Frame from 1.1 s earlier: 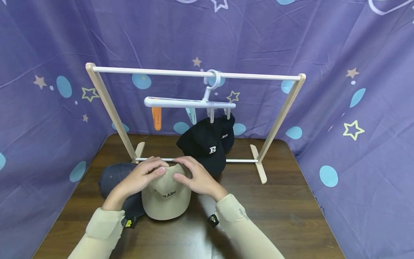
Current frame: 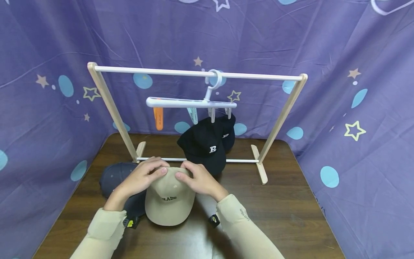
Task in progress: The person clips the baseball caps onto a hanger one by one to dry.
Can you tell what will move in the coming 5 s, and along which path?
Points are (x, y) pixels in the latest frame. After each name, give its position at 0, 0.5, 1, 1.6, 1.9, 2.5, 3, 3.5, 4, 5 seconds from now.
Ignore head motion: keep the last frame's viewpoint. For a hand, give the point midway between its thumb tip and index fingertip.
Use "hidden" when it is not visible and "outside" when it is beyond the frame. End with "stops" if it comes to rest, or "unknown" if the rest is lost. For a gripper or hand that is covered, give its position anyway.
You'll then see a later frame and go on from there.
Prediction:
beige baseball cap: (169, 196) (180, 193) (185, 192) (188, 187) (189, 184) (189, 179) (189, 176) (189, 171) (190, 167) (189, 164)
left hand: (164, 170) (168, 170) (173, 169) (176, 164) (176, 162) (176, 156) (176, 152) (176, 147) (176, 143) (175, 138)
right hand: (174, 175) (179, 175) (185, 175) (188, 168) (189, 167) (190, 161) (190, 157) (190, 152) (191, 148) (190, 144)

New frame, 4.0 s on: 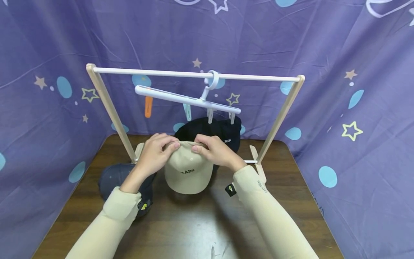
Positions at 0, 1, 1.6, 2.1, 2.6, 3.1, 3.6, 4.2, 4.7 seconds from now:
beige baseball cap: (188, 168) (188, 165) (187, 160) (188, 157) (188, 154) (188, 151) stops
left hand: (175, 144) (173, 138) (173, 134) (174, 130) (175, 127) (175, 124) stops
right hand: (189, 149) (188, 144) (188, 140) (189, 137) (189, 133) (189, 131) (190, 129) (187, 111) (178, 97)

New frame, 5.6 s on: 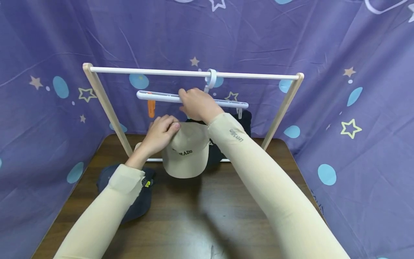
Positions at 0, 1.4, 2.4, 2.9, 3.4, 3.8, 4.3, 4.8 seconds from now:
right hand: (177, 104) (179, 110) (177, 112) stops

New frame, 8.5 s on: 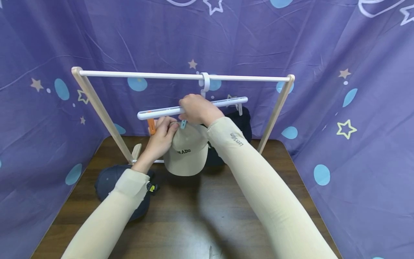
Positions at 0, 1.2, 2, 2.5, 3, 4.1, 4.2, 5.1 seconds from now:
left hand: (173, 125) (174, 125) (174, 124) (170, 121) (168, 118) (156, 128) (154, 130) (137, 145)
right hand: (176, 114) (177, 115) (177, 114) (171, 109) (167, 107) (184, 110) (190, 113) (206, 149)

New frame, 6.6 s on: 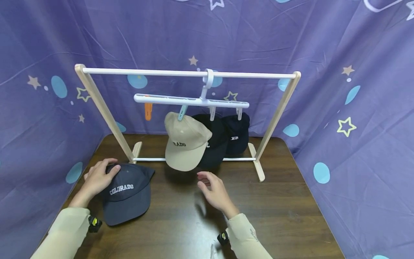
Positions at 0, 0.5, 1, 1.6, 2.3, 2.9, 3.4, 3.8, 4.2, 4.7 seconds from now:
dark grey Colorado baseball cap: (126, 193) (128, 193) (133, 197) (142, 198) (155, 201) (164, 204) (169, 204) (170, 203) (171, 203) (173, 202)
left hand: (113, 162) (108, 165) (115, 169) (129, 167) (147, 169) (158, 173) (166, 174) (170, 174) stops

